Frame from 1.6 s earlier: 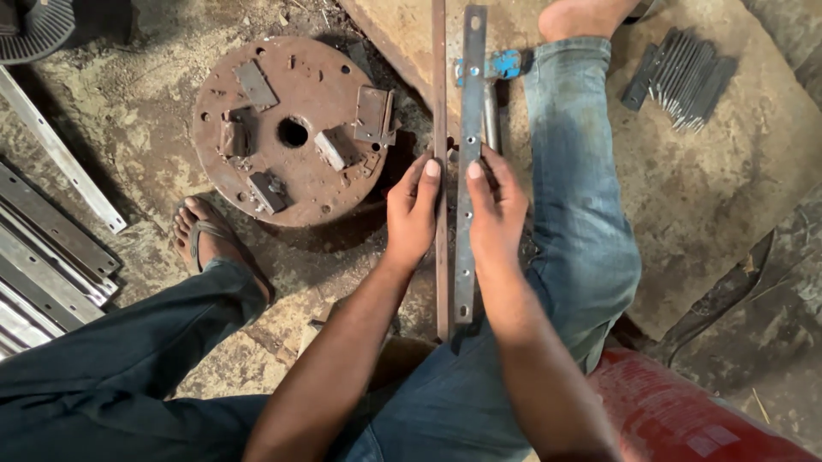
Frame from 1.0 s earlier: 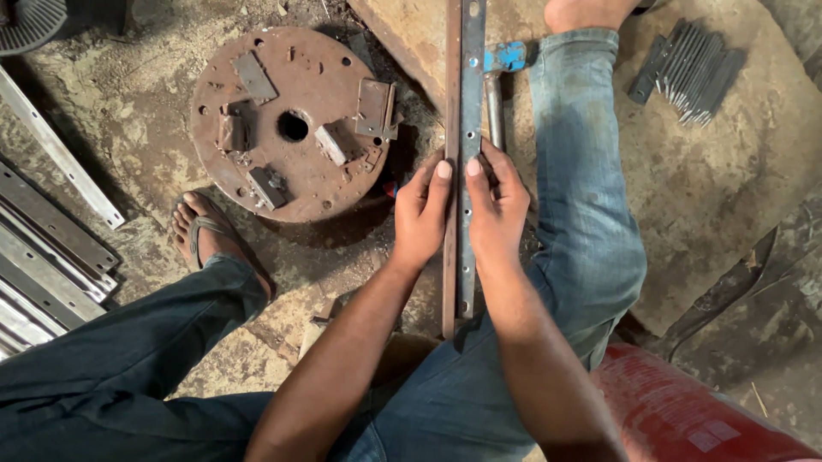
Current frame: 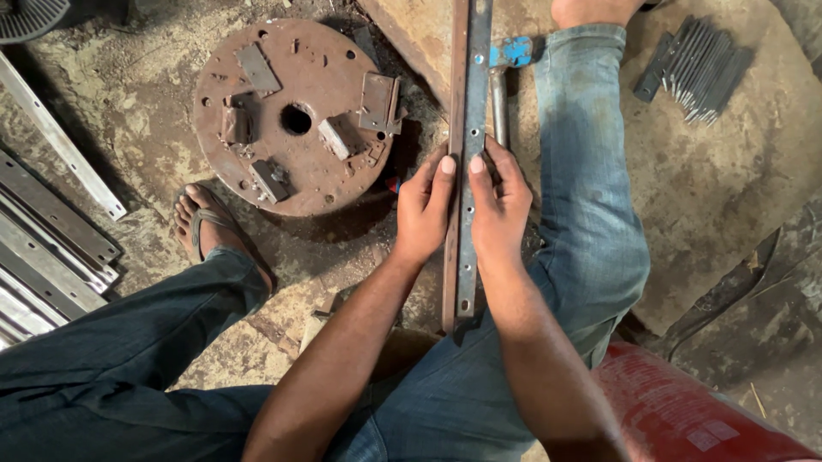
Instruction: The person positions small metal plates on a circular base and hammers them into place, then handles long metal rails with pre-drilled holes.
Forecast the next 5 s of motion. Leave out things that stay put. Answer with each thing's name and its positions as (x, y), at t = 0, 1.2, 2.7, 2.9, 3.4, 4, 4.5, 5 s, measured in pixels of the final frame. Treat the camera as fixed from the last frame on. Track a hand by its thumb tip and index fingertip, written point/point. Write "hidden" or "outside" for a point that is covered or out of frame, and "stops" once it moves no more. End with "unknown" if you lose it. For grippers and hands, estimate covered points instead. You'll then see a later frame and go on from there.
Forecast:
gray metal strip with holes: (475, 149) (459, 172) (336, 174) (341, 177) (369, 159) (325, 198) (332, 195) (323, 203)
long rusty metal bar: (456, 151) (405, 212) stops
blue-headed hammer: (498, 105) (498, 105) (512, 114) (470, 131) (332, 213) (351, 214) (336, 208) (342, 218)
left hand: (448, 164)/(452, 144) (391, 228)/(385, 227) (289, 221)/(283, 224) (291, 223)/(287, 226) (286, 237)/(285, 231) (282, 236)/(284, 233) (289, 227)/(288, 227) (277, 237)/(278, 234)
right hand: (475, 162)/(479, 138) (458, 182)/(464, 166) (519, 143)/(534, 129) (481, 160)/(489, 169) (367, 235)/(387, 233) (383, 242)/(405, 239) (370, 237)/(394, 232) (372, 243)/(394, 232)

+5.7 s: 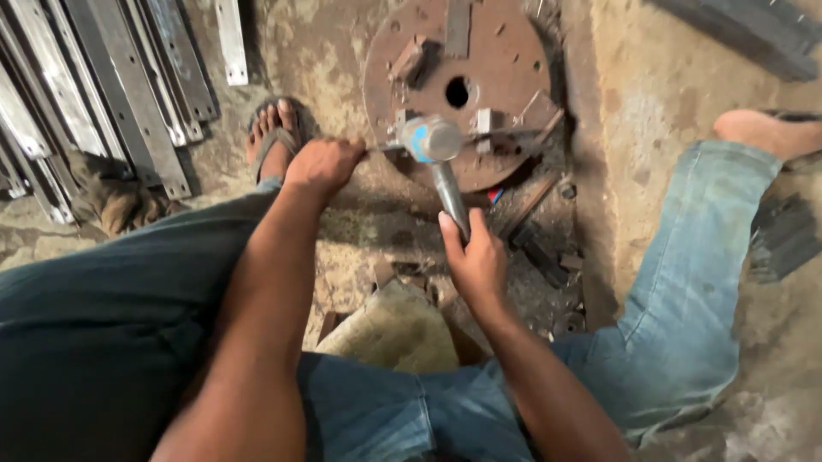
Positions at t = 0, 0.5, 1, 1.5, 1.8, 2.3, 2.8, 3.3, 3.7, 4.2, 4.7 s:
gray metal strip with holes: (473, 135) (426, 136) (472, 132) (436, 136) (435, 137) (500, 130) (497, 121) (501, 127) (494, 119) (425, 108) (436, 101)
blue-headed hammer: (446, 184) (470, 182) (448, 176) (478, 171) (476, 169) (470, 166) (471, 170) (476, 163) (474, 162) (549, 140) (633, 139)
left hand: (356, 157)/(351, 155) (373, 146)/(376, 142) (378, 146)/(380, 143) (365, 146)/(364, 143) (377, 135)/(382, 132) (385, 133)/(390, 126) (385, 130)/(387, 126) (380, 131)/(382, 128) (374, 128)/(378, 122) (358, 129)/(356, 116) (371, 167)/(364, 160)
right hand: (445, 218)/(460, 223) (457, 210)/(477, 214) (444, 205)/(460, 216) (469, 204)/(484, 213) (467, 202)/(481, 215) (463, 200)/(473, 210) (463, 200)/(481, 204) (469, 192)/(483, 198) (468, 190)/(481, 192) (528, 175)/(530, 190) (601, 180)/(630, 165)

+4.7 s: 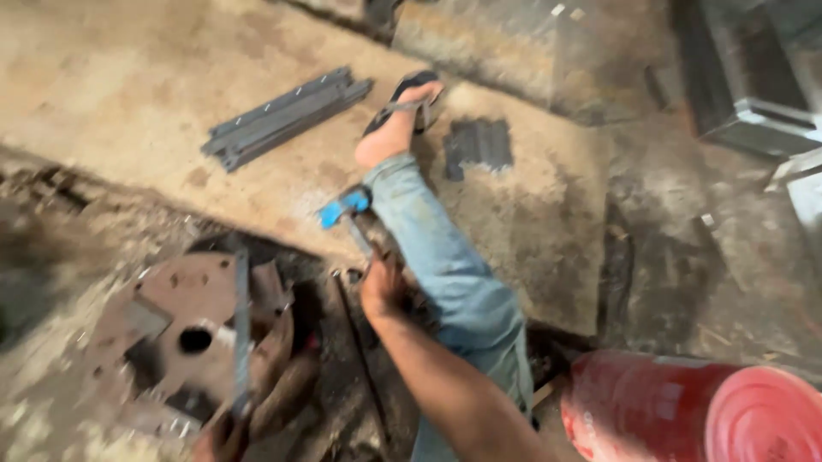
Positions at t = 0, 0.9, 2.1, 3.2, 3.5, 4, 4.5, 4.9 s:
gray metal strip with holes: (242, 336) (333, 275) (346, 269) (322, 292) (322, 286) stops
long rusty metal bar: (363, 366) (340, 382) (318, 332) (308, 293) stops
blue-headed hammer: (358, 234) (351, 252) stops
left hand: (239, 428)/(233, 428) (329, 368)/(344, 368) (322, 334)/(304, 314) (297, 299)/(303, 281) stops
right hand: (374, 265)/(375, 244) (340, 267)/(327, 280) (348, 283)/(352, 269) (323, 305)/(322, 290) (324, 301)/(322, 286) (325, 301)/(322, 288) (323, 301)/(319, 287) (325, 301)/(327, 286)

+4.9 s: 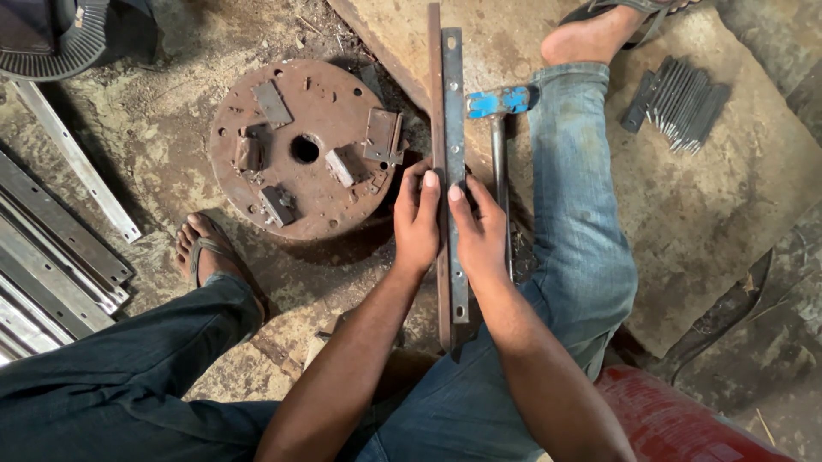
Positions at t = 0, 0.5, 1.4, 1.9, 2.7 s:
gray metal strip with holes: (456, 175) (487, 172) (450, 182) stops
right hand: (453, 192)/(455, 178) (493, 186)/(484, 173) (449, 197)/(456, 172) stops

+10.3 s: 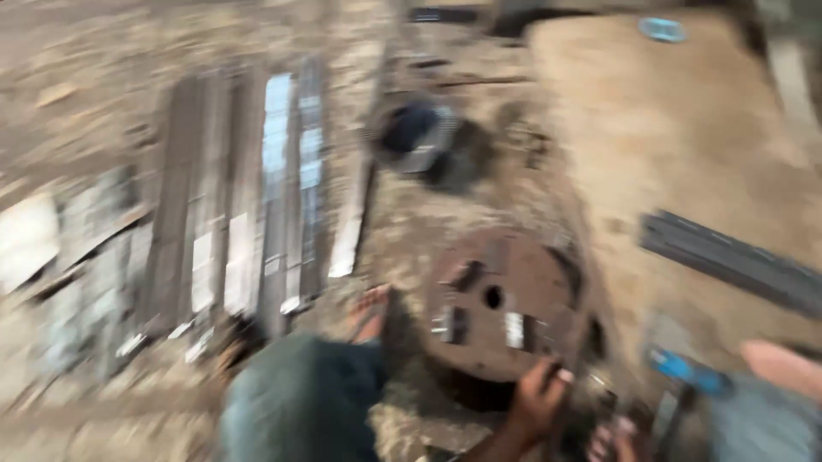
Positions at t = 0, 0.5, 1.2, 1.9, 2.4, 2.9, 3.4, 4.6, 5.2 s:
gray metal strip with holes: (606, 417) (589, 386) (583, 379) (591, 370) (595, 372) (598, 370) (597, 370) (609, 369) (603, 374)
long rusty metal bar: (568, 366) (543, 368) (570, 363) (576, 361) (579, 364) (580, 362) (579, 360) stops
left hand: (563, 378)/(559, 364) (544, 363)/(544, 350) (568, 358)/(569, 344) stops
right hand: (575, 410)/(579, 404) (598, 383)/(596, 375) (589, 373)/(585, 366) (595, 370)/(591, 364) (599, 374)/(594, 366) (600, 372)/(595, 363) (598, 373)/(593, 364) (620, 380)/(608, 363) (603, 375)/(609, 358)

